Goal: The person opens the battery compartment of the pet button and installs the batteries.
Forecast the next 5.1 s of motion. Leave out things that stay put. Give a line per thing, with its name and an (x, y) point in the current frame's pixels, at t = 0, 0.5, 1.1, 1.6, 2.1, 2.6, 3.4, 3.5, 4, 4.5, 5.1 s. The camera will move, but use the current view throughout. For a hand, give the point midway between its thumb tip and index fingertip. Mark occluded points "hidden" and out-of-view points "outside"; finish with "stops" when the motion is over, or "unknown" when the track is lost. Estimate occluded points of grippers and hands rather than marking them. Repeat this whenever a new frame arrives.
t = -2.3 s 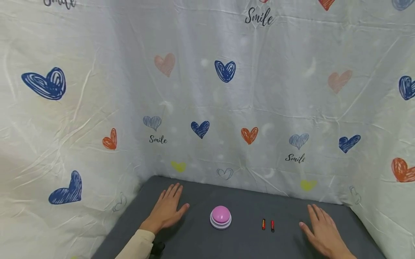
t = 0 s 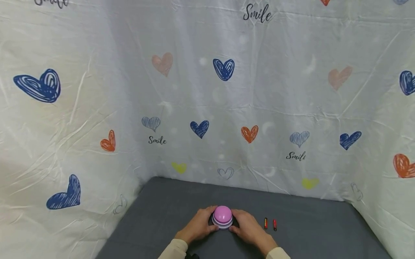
pink and white pet button: (222, 217) (225, 212) (228, 199) (229, 193) (232, 205) (233, 227) (233, 250) (232, 251) stops
white battery cover: hidden hidden hidden hidden (232, 198) (233, 220) (234, 246) (234, 247) (235, 247) (235, 247) (232, 248)
left hand: (206, 214) (208, 209) (210, 197) (208, 190) (211, 196) (212, 217) (210, 245) stops
right hand: (217, 217) (219, 210) (224, 198) (226, 193) (229, 198) (229, 220) (231, 246) (231, 246) (226, 237) (218, 242) (218, 245)

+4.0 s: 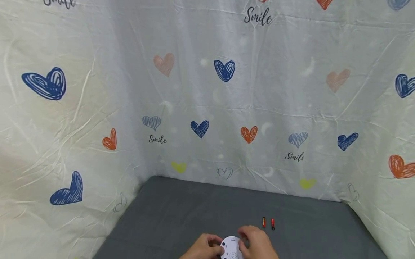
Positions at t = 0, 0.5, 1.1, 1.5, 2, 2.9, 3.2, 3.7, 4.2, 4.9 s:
white battery cover: (233, 245) (234, 244) (231, 245) (231, 246) (230, 245) (270, 232) (288, 244) (290, 257) stops
right hand: (225, 235) (217, 240) (217, 243) (217, 244) (215, 241) (252, 226) (270, 235) (275, 251) (275, 252) (265, 226)

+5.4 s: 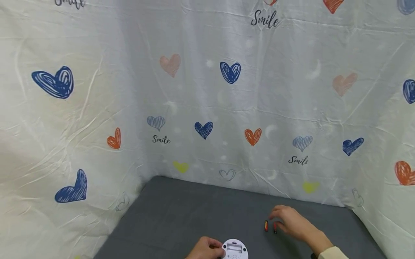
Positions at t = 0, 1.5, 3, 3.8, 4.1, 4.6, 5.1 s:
red and black battery: (266, 226) hidden (239, 243) hidden hidden (234, 247) (235, 247)
right hand: (257, 221) (252, 223) (227, 241) (219, 246) (219, 244) (233, 238) (230, 244)

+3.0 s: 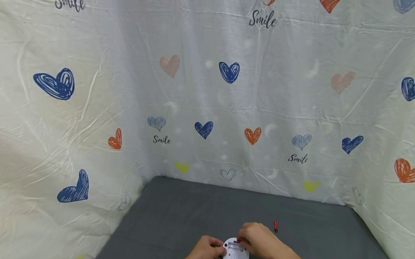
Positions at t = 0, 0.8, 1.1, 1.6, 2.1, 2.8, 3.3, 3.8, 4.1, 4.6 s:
right hand: (227, 240) (220, 245) (220, 243) (233, 237) (231, 242) (229, 243) (231, 240) (250, 216) (259, 212) (263, 217)

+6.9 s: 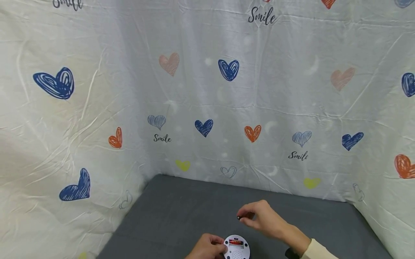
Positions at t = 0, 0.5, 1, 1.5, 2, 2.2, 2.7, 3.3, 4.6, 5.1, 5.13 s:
red and black battery: (243, 217) (235, 233) (235, 238) (235, 242) (235, 245) stops
right hand: (225, 217) (219, 233) (218, 241) (219, 242) (225, 236) (223, 240) (221, 242) (227, 235) (283, 250) unknown

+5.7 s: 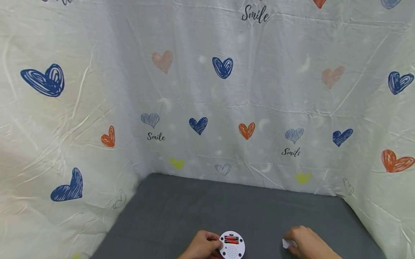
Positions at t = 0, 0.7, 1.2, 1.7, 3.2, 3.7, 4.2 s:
white battery cover: (289, 244) (275, 216) (264, 213) (250, 215) (230, 237) stops
right hand: (272, 242) (258, 215) (247, 210) (234, 213) (215, 235) (215, 236) (222, 225)

